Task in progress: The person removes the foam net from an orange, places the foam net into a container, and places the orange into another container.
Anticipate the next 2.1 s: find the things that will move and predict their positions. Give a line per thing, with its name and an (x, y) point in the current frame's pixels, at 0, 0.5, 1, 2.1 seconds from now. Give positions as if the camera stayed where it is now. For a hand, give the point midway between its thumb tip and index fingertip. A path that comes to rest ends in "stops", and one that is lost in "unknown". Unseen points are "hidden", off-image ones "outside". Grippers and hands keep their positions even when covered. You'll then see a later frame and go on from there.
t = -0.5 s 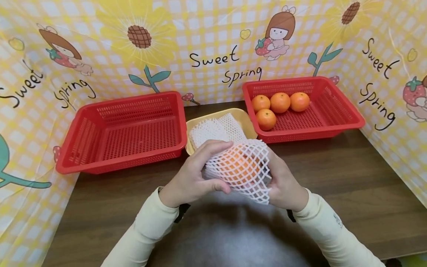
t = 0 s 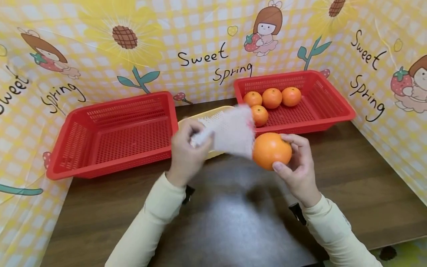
orange: (272, 151) (284, 147) (296, 112) (278, 107)
white foam net: (229, 131) (219, 114) (226, 120) (225, 113)
left hand: (202, 134) (230, 121) (233, 136) (244, 111)
right hand: (270, 150) (282, 146) (293, 109) (269, 104)

